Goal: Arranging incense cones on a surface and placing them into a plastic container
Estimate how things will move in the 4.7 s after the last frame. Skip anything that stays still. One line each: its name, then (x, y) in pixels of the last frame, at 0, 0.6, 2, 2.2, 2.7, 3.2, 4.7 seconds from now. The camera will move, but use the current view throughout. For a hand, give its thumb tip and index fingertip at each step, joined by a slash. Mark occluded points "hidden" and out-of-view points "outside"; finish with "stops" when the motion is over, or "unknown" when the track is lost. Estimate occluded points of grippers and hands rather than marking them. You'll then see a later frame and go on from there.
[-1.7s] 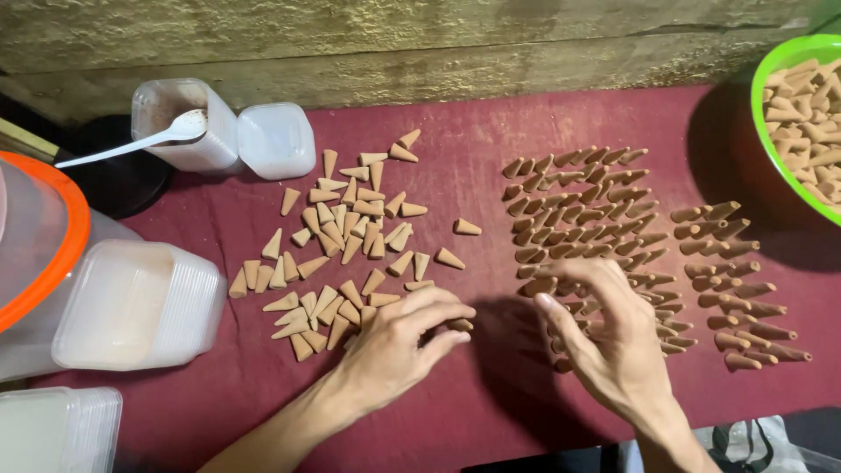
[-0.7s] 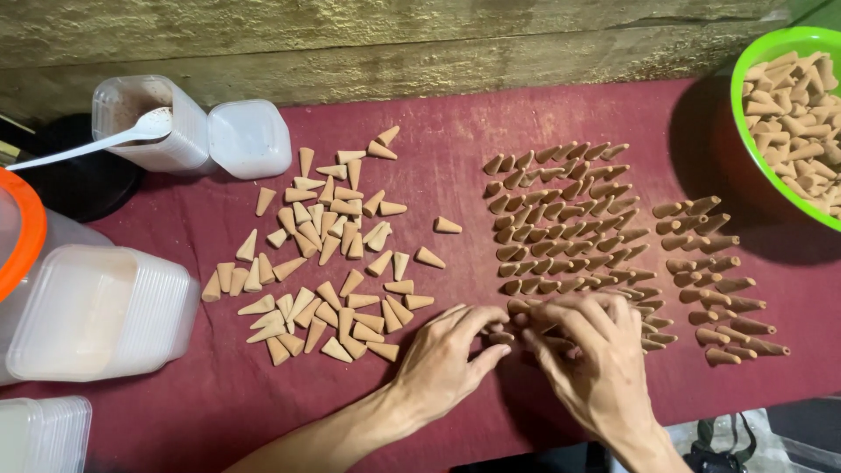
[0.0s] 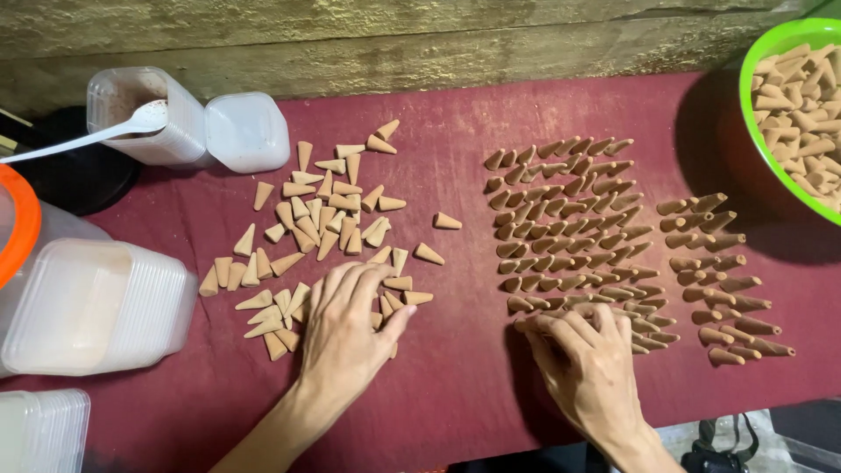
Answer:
brown incense cone: hidden hidden hidden hidden hidden (384, 243) (407, 298)
left hand: (411, 309)/(391, 270) (382, 310)/(364, 285) (307, 248)/(307, 241) (330, 257)/(314, 237) (325, 256)/(318, 239) (322, 261)/(326, 244) (338, 267)/(334, 248)
right hand: (528, 334)/(535, 330) (523, 344)/(532, 318) (373, 271)/(370, 250) (372, 274)/(369, 254) (366, 289)/(368, 267) (384, 258)/(396, 231) (430, 312)/(425, 295)

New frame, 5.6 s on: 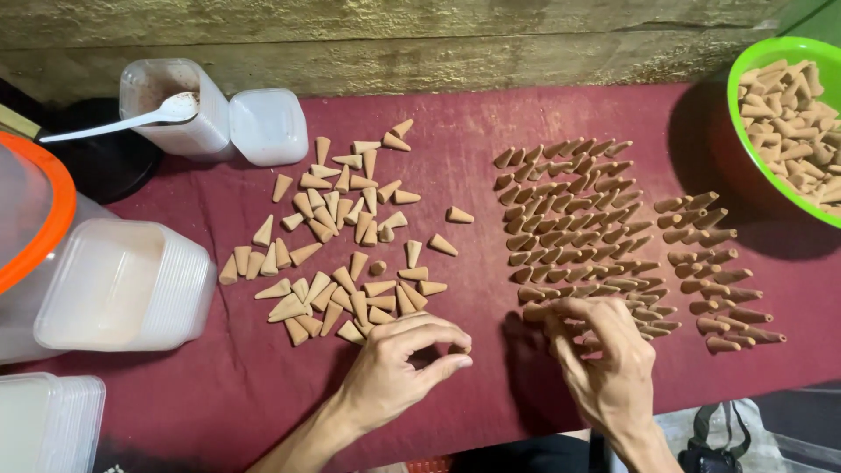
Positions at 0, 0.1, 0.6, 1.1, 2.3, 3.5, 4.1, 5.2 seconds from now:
brown incense cone: (535, 313) (536, 313) (536, 335) (534, 330) (536, 330) hidden hidden hidden
brown incense cone: (459, 347) (459, 352) (463, 368) hidden (536, 352) (546, 347) stops
left hand: (473, 362)/(468, 345) (472, 362)/(469, 348) (478, 375)/(473, 365) (477, 377)/(472, 370) (408, 311)/(392, 292) (368, 355)/(343, 305) (366, 346)/(345, 331) (389, 350)/(298, 261)
right hand: (553, 327)/(555, 307) (562, 330)/(573, 305) (551, 345)/(548, 330) (544, 344)/(550, 331) (537, 362)/(546, 351) (417, 320)/(417, 299) (382, 278)/(387, 261) (397, 236)/(430, 196)

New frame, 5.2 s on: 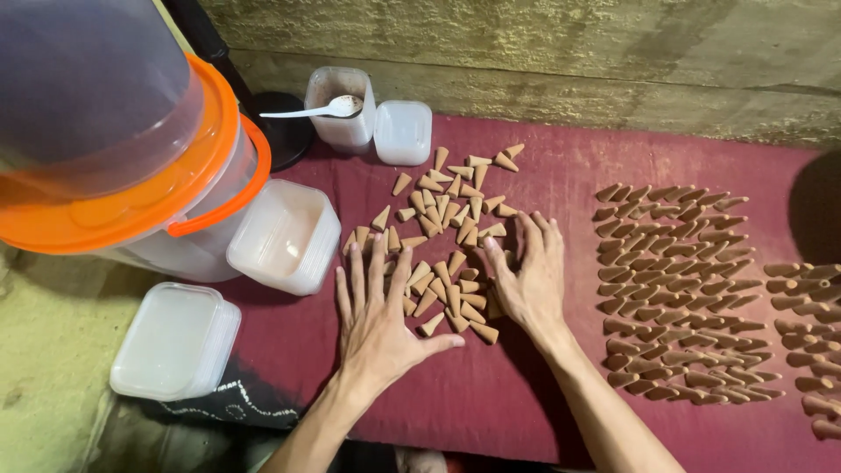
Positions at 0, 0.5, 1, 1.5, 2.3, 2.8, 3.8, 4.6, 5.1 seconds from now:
clear plastic container: (277, 233) (277, 233) (277, 233) (277, 233) (277, 233) (277, 233) (288, 231) (310, 256) (472, 350)
pile of tan incense cones: (447, 243) (439, 226) (448, 206) (447, 208) (431, 213) (446, 209) stops
left hand: (462, 345)/(405, 246) (466, 316)/(427, 237) (453, 234)/(421, 183) (417, 211)/(409, 202) (434, 285)/(411, 232) (303, 283)/(227, 278) (323, 272)/(229, 242) (349, 312)/(234, 277) (460, 410)/(421, 319)
right hand: (492, 242)/(525, 214) (439, 224)/(464, 196) (469, 258)/(490, 234) (464, 283)/(474, 271) (449, 289)/(453, 269) (369, 237)/(368, 226) (327, 205)/(336, 185) (367, 214)/(369, 223) (531, 371)/(516, 351)

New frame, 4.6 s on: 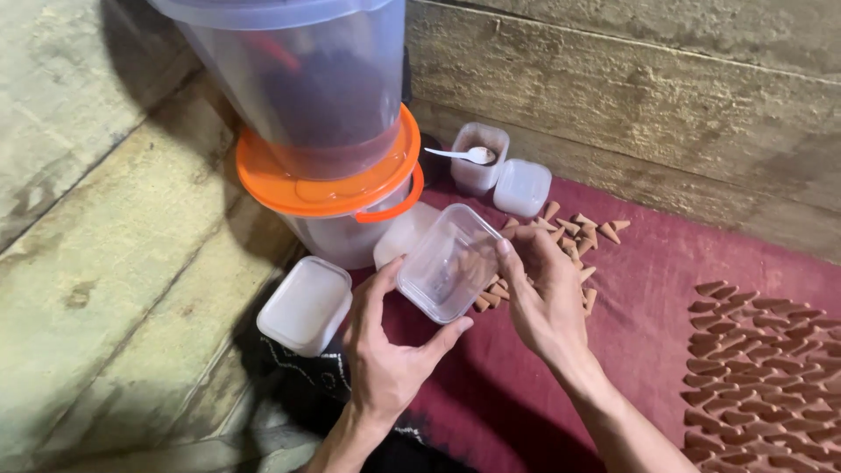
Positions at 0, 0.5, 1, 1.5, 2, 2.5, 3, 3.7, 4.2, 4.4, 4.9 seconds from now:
clear plastic container: (451, 263) (551, 387) (583, 408) (577, 404) stops
brown incense cone: (686, 468) (686, 468) (686, 468) (686, 468) (686, 468) (688, 465) (685, 462) (661, 425) (559, 390) (549, 404) (544, 421)
brown incense cone: hidden outside outside outside outside outside outside (699, 466) (594, 420) (569, 415) (562, 405)
left hand: (466, 317)/(396, 262) (529, 438)/(510, 345) (557, 445)/(549, 355) (574, 408)/(561, 368) outside/(723, 462) outside/(714, 457) (711, 472)/(707, 456) (678, 424)/(680, 423) (567, 391)/(571, 388) (561, 405)/(557, 396) (556, 418)/(547, 414)
right hand: (502, 243)/(497, 250) (605, 424)/(589, 404) (626, 456)/(612, 434) (643, 472)/(658, 455) outside outside outside outside (606, 430)/(611, 425) (576, 424)/(582, 416) (567, 411)/(573, 405)

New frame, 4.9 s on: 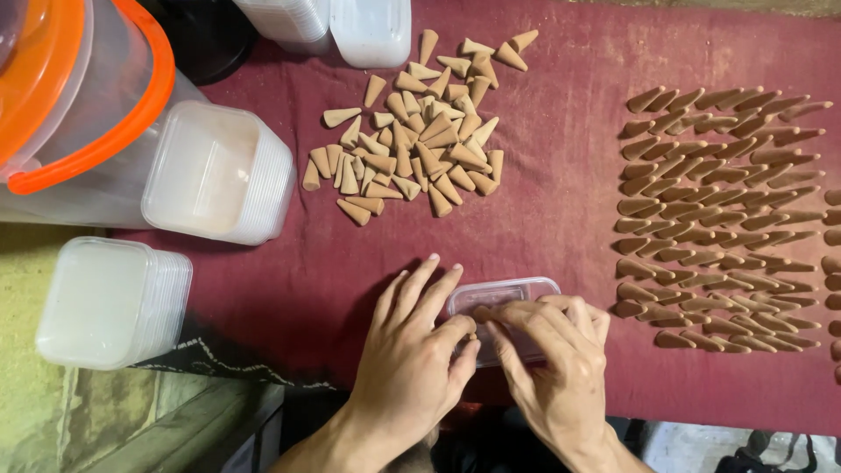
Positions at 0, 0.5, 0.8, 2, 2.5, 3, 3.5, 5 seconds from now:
brown incense cone: (484, 314) (467, 316) (465, 320) (453, 316) stops
brown incense cone: hidden hidden hidden hidden (629, 305) (629, 305) (629, 308) (452, 302)
left hand: (476, 336)/(468, 330) (482, 358)/(461, 321) (478, 371)/(456, 324) (500, 370)/(461, 307) (584, 370)/(562, 327) (624, 327)/(647, 300) (620, 317)/(621, 308) (440, 320)/(452, 289)
right hand: (487, 328)/(493, 318) (468, 325)/(473, 312) (462, 328)/(469, 317) (539, 342)/(545, 337) (632, 317)/(657, 315) (642, 313)/(659, 310) (630, 317)/(647, 309) (458, 311)/(467, 304)

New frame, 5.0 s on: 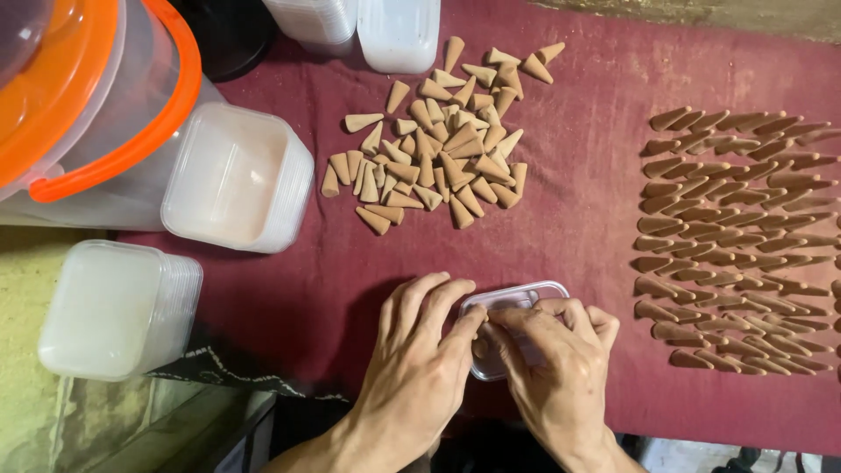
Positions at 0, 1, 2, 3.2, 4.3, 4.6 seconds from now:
brown incense cone: hidden hidden (719, 343) (614, 364) (491, 343) (497, 347)
left hand: (469, 335)/(481, 304) (526, 352)/(530, 339) (683, 330)/(688, 304) (620, 390)/(614, 377) (490, 374)/(486, 318) (485, 377)/(488, 314)
right hand: (485, 326)/(494, 320) (529, 342)/(536, 332) (698, 349)/(713, 340) (596, 388)/(609, 367) (505, 365)/(496, 341) (508, 367)/(500, 347)

